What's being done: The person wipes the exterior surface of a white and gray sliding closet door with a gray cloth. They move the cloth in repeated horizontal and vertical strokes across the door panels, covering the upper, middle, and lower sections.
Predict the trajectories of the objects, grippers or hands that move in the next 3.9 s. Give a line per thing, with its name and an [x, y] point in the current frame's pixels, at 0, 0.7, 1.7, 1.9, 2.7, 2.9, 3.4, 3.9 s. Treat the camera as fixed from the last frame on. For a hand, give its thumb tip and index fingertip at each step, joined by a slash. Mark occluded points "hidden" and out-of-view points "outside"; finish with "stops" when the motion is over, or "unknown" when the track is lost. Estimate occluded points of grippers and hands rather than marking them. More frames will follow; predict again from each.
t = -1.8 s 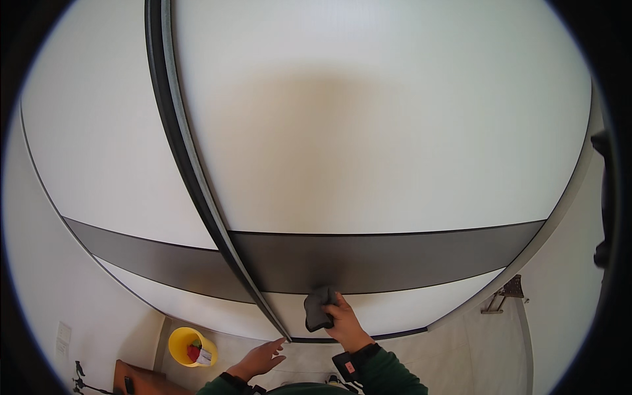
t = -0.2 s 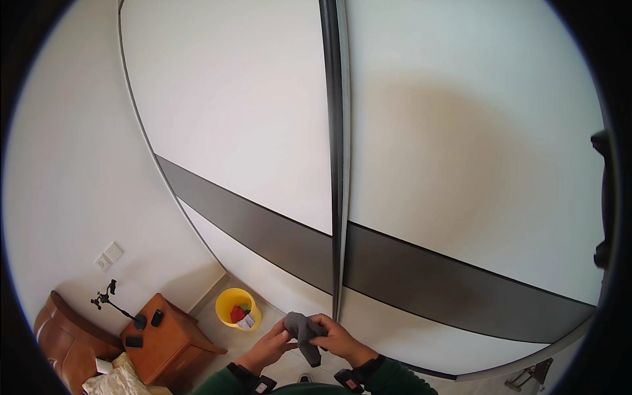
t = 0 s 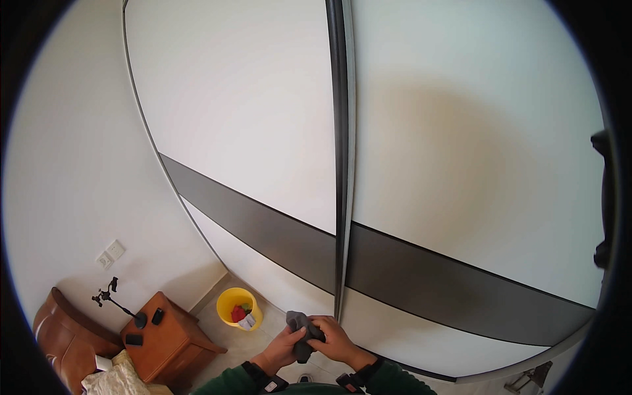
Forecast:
gray cleaning cloth: [302, 333] [311, 250] [235, 207] [237, 209] [279, 246] [317, 274] [323, 294] [295, 252]
left hand: [301, 327]/[307, 320] [314, 255]/[307, 244] [238, 210]/[232, 201] [239, 212]/[231, 204] [280, 252]/[276, 240] [315, 273]/[316, 263] [318, 296]/[329, 290] [295, 255]/[295, 247]
right hand: [308, 340]/[309, 322] [349, 369]/[350, 364] [361, 367]/[363, 363] [364, 370]/[366, 366] [364, 371]/[367, 367] [362, 368]/[364, 365] [364, 372]/[366, 368] [364, 373]/[367, 369]

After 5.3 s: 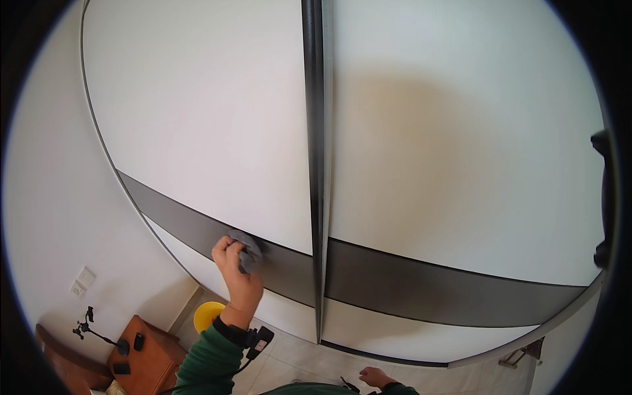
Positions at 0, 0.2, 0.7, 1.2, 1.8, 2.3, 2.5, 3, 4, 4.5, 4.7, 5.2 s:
gray cleaning cloth: [246, 252] [309, 285] [220, 235] [188, 217] [255, 255] [246, 254] [238, 252] [254, 281] [173, 210] [212, 262] [167, 212] [203, 258]
left hand: [249, 257]/[245, 244] [297, 287]/[307, 278] [224, 240]/[215, 227] [197, 226]/[191, 210] [250, 256]/[251, 240] [242, 262]/[241, 245] [231, 256]/[233, 242] [253, 285]/[246, 270] [176, 219]/[171, 208] [209, 259]/[202, 252] [170, 218]/[165, 210] [200, 259]/[196, 250]
right hand: [358, 377]/[360, 374] [356, 374]/[358, 370] [365, 378]/[366, 373] [359, 373]/[361, 369] [332, 340]/[334, 331] [309, 347]/[310, 339] [306, 353]/[306, 345] [348, 369]/[351, 368] [360, 372]/[358, 370] [358, 366]/[359, 366] [355, 368]/[357, 368] [345, 374]/[347, 374]

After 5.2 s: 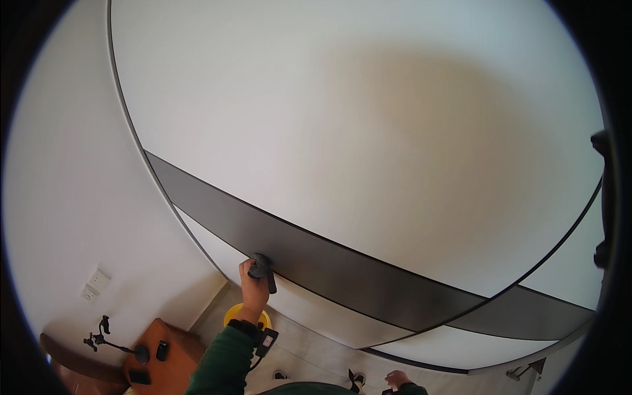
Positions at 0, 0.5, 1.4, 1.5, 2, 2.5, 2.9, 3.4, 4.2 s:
gray cleaning cloth: [263, 270] [284, 278] [241, 250] [225, 220] [243, 252] [242, 248] [209, 194] [222, 225] [200, 198]
left hand: [258, 270]/[254, 259] [280, 279]/[288, 272] [245, 255]/[248, 246] [228, 229]/[227, 219] [238, 253]/[239, 244] [242, 252]/[237, 240] [209, 206]/[204, 195] [221, 232]/[216, 220] [202, 211]/[196, 197]
right hand: [386, 382]/[387, 382] [355, 380]/[355, 378] [357, 367]/[356, 363] [359, 366]/[358, 363] [352, 367]/[353, 366] [350, 363]/[351, 362] [355, 363]/[355, 361] [356, 359]/[355, 358] [347, 370]/[349, 369]

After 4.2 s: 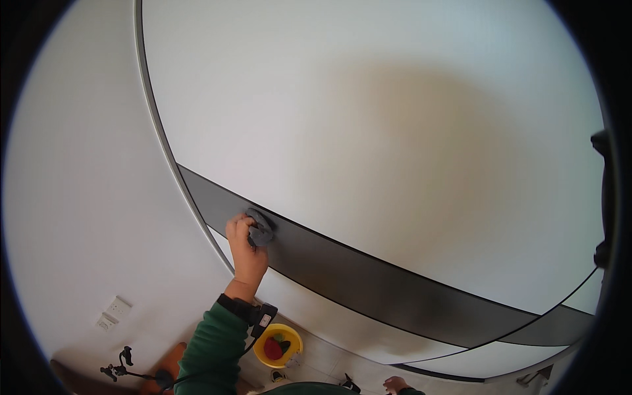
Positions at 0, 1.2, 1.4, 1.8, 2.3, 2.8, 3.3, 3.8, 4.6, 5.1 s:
gray cleaning cloth: [260, 227] [266, 270] [249, 210] [264, 269] [254, 245] [229, 199] [226, 211] [249, 254] [249, 230] [258, 242]
left hand: [260, 242]/[256, 227] [264, 270]/[272, 262] [248, 224]/[247, 212] [259, 269]/[262, 258] [254, 252]/[252, 238] [229, 215]/[225, 198] [228, 224]/[224, 209] [248, 259]/[243, 245] [252, 237]/[226, 203] [260, 252]/[235, 210]
right hand: [379, 385]/[380, 384] [355, 368]/[358, 366] [357, 372]/[361, 367] [355, 366]/[357, 366] [355, 374]/[361, 369] [353, 372]/[358, 366] [354, 374]/[359, 366] [358, 375]/[361, 365] [355, 369]/[359, 363] [352, 358]/[354, 357]

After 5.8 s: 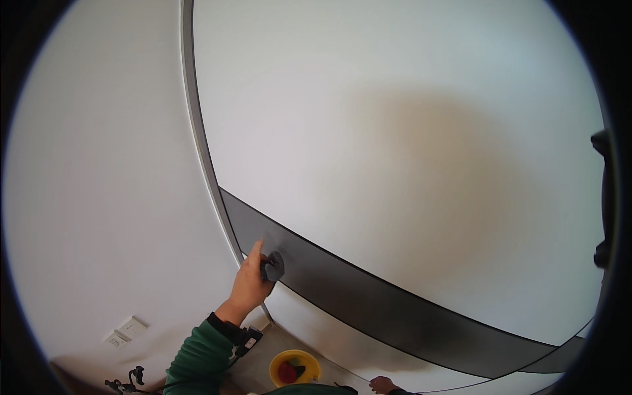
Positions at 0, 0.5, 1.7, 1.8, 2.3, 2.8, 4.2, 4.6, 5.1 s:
gray cleaning cloth: [273, 266] [264, 262] [205, 171] [221, 211] [214, 149] [241, 207] [320, 275] [344, 284] [364, 229]
left hand: [272, 275]/[261, 238] [263, 263]/[258, 252] [200, 170]/[197, 158] [217, 208]/[212, 199] [212, 150]/[207, 142] [235, 204]/[230, 195] [311, 272]/[320, 261] [338, 283]/[348, 277] [360, 238]/[367, 224]
right hand: [365, 392]/[369, 387] [366, 394]/[372, 388] [360, 381]/[366, 374] [358, 385]/[363, 378] outside outside outside outside outside

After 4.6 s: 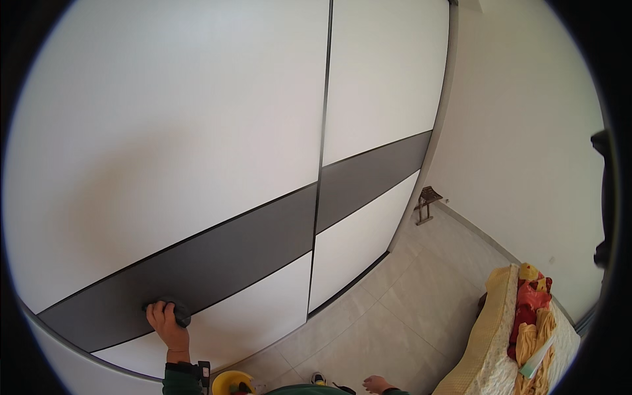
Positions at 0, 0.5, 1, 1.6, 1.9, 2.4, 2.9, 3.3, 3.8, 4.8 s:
gray cleaning cloth: [175, 311] [141, 276] [170, 287] [204, 282] [214, 272] [238, 241] [256, 280] [190, 248] [93, 308] [166, 272]
left hand: [173, 314]/[171, 306] [145, 282]/[138, 273] [172, 289]/[168, 282] [200, 286]/[201, 278] [212, 276]/[215, 269] [234, 252]/[243, 243] [257, 284]/[261, 279] [187, 251]/[190, 240] [92, 308]/[82, 298] [169, 272]/[166, 265]
right hand: [360, 386]/[360, 383] [365, 388]/[365, 386] [364, 390]/[366, 389] outside [369, 391]/[370, 389] outside outside/[371, 389] [364, 385]/[367, 379] [353, 373]/[353, 368] [356, 389]/[357, 387]

